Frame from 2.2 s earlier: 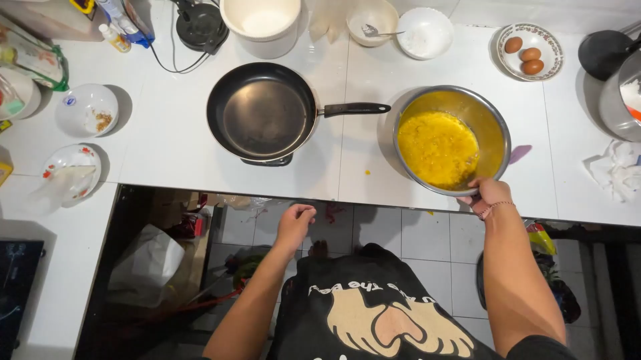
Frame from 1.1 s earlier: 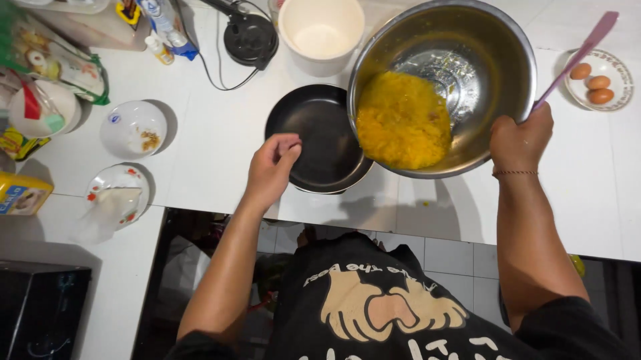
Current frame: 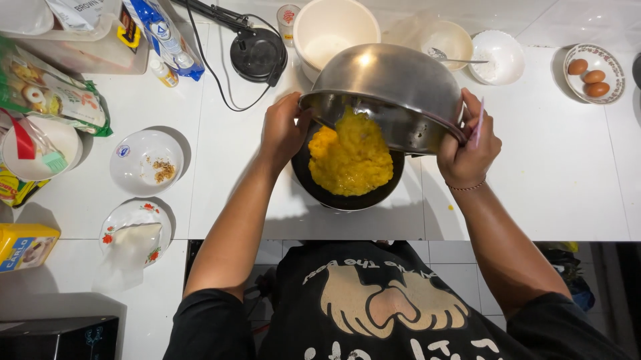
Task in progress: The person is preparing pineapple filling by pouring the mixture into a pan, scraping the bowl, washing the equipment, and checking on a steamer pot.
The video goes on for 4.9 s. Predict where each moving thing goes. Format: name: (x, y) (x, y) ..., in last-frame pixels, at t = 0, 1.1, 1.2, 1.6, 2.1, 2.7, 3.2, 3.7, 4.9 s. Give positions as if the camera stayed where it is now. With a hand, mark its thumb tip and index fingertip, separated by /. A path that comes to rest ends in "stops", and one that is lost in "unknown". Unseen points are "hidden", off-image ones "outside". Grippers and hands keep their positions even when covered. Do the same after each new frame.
large stainless steel mixing bowl: (383, 98) (379, 77) (379, 80) (389, 72) (398, 71) (403, 67) (409, 86) (409, 83) (304, 73)
purple silicone spatula: (480, 122) (416, 66) (415, 42) (361, 75) (432, 37) (353, 120) (397, 118) (347, 134) (377, 129)
left hand: (311, 109)/(308, 109) (292, 109)/(306, 94) (295, 105)/(298, 110) (302, 101)/(304, 77) (306, 106)/(299, 69) (312, 104)/(304, 60) (317, 114)/(309, 82) (310, 111)/(303, 81) (252, 151)/(235, 117)
right hand: (467, 122)/(461, 104) (479, 97)/(456, 84) (479, 70)/(455, 60) (396, 102)/(398, 99) (442, 68)/(446, 53) (381, 141)/(373, 132) (400, 135)/(403, 125) (370, 150)/(365, 146) (396, 147)/(399, 140)

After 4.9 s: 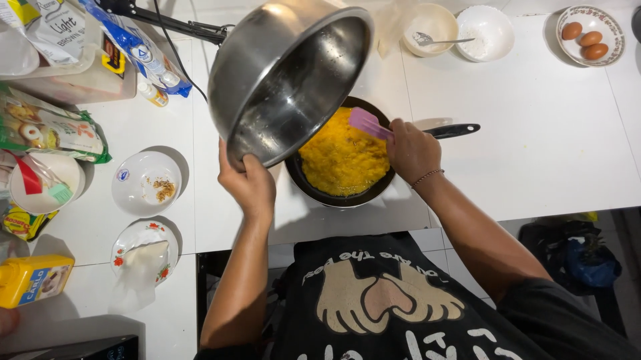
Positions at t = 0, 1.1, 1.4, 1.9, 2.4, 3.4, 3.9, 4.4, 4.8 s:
large stainless steel mixing bowl: (288, 80) (259, 93) (265, 90) (301, 102) (273, 103) (242, 114) (315, 113) (475, 200) (636, 313)
purple silicone spatula: (371, 125) (350, 110) (354, 110) (342, 65) (413, 24) (391, 46) (367, 95) outside outside
left hand: (248, 164)/(227, 133) (244, 182)/(247, 184) (251, 176)/(251, 182) (283, 184)/(281, 184) (266, 186)/(260, 178) (249, 194)/(241, 188) (294, 196)/(290, 184) (430, 260)/(439, 251) (573, 352)/(577, 340)
right hand: (392, 141)/(394, 134) (347, 148)/(350, 143) (350, 140)/(352, 140) (331, 118)/(335, 116) (373, 86)/(377, 83) (361, 102)/(366, 104) (355, 141)/(357, 137) (534, 211)/(544, 206) outside

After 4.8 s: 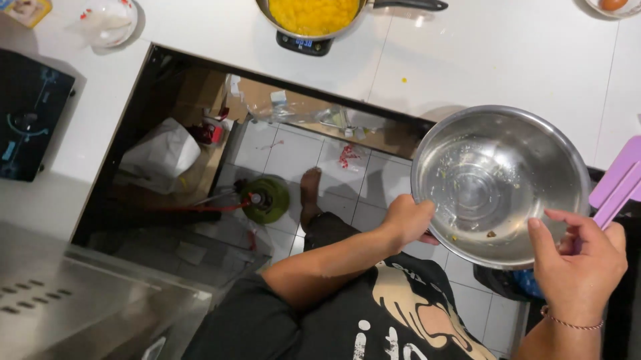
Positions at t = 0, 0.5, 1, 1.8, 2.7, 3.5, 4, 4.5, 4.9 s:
large stainless steel mixing bowl: (500, 187) (526, 244) (500, 241) (473, 233) (355, 137) (150, 186) (132, 116) (232, 58) (491, 173)
purple silicone spatula: (616, 190) (597, 240) (484, 231) (437, 234) (565, 338) stops
black frying pan: (312, 10) (312, 10) (312, 10) (312, 10) (312, 10) outside (441, 26) (449, 37) (449, 37)
left hand: (429, 210)/(443, 215) (459, 261)/(457, 273) (446, 260)/(441, 282) (416, 271)/(419, 287) (293, 184)/(289, 189) (204, 249)/(202, 246) (161, 196)/(157, 199) (204, 132)/(201, 130) (407, 190)/(396, 189)
right hand: (534, 221)/(551, 213) (549, 278)/(566, 257) (505, 257)/(501, 236) (451, 270)/(451, 253) outside (426, 38)/(442, 41) (471, 103)/(480, 113) (452, 115)/(494, 101) (586, 272)/(600, 271)

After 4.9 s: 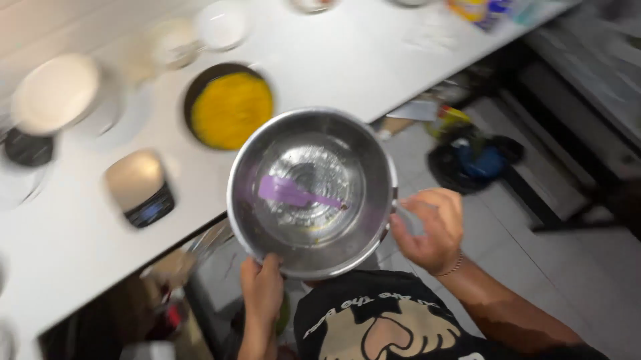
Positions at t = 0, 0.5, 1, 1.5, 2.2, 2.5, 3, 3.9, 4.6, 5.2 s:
large stainless steel mixing bowl: (311, 192) (572, 215) outside outside outside outside outside (633, 121) outside outside
purple silicone spatula: (298, 195) (298, 195) (298, 195) (298, 195) outside outside outside hidden hidden hidden
left hand: (277, 260)/(265, 272) (519, 230)/(517, 230) (624, 149)/(606, 154) outside/(621, 131) outside/(617, 139) (640, 133)/(614, 142) outside/(638, 122) (606, 128)/(594, 137) (628, 157)/(611, 164) (634, 135)/(623, 127)
right hand: (393, 217)/(402, 205) outside outside outside outside outside outside outside outside outside

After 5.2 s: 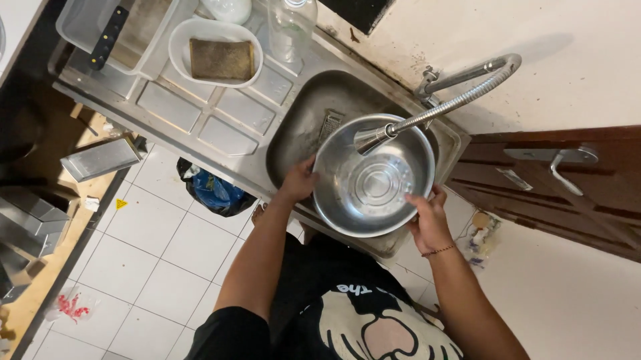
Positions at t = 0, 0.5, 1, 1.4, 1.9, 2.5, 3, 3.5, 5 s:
large stainless steel mixing bowl: (374, 176) (368, 159) (378, 150) (357, 137) (341, 125) (330, 165) (381, 202) (356, 165) (369, 162)
left hand: (323, 175)/(320, 154) (338, 176)/(312, 141) (339, 147)/(329, 125) (345, 171)/(301, 140) (302, 163)/(300, 142) (299, 195)/(288, 177) (328, 190)/(343, 235) (317, 194)/(312, 193) (316, 130)/(311, 144)
right hand: (406, 194)/(431, 184) (385, 212)/(426, 166) (390, 205)/(427, 165) (379, 185)/(408, 150) (357, 166)/(360, 147) (382, 166)/(386, 144) (424, 140)/(430, 182) (391, 192)/(425, 151) (386, 216)/(395, 197)

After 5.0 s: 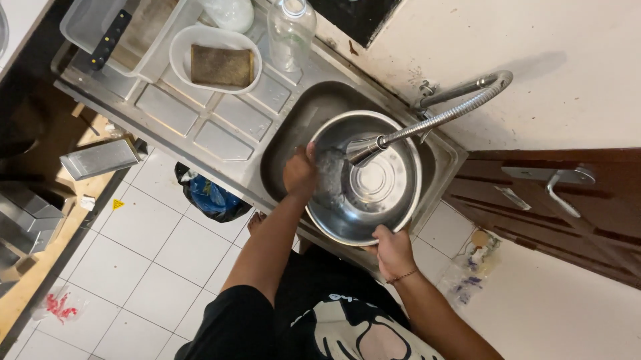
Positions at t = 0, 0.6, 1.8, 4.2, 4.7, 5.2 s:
large stainless steel mixing bowl: (363, 178) (347, 189) (336, 261) (220, 171) stops
left hand: (311, 143)/(306, 156) (306, 202)/(304, 180) (275, 238)/(297, 258) (311, 274)/(312, 242) unknown
right hand: (376, 233)/(387, 214) (385, 210)/(416, 189) (369, 200)/(385, 229) (394, 238)/(384, 205) unknown

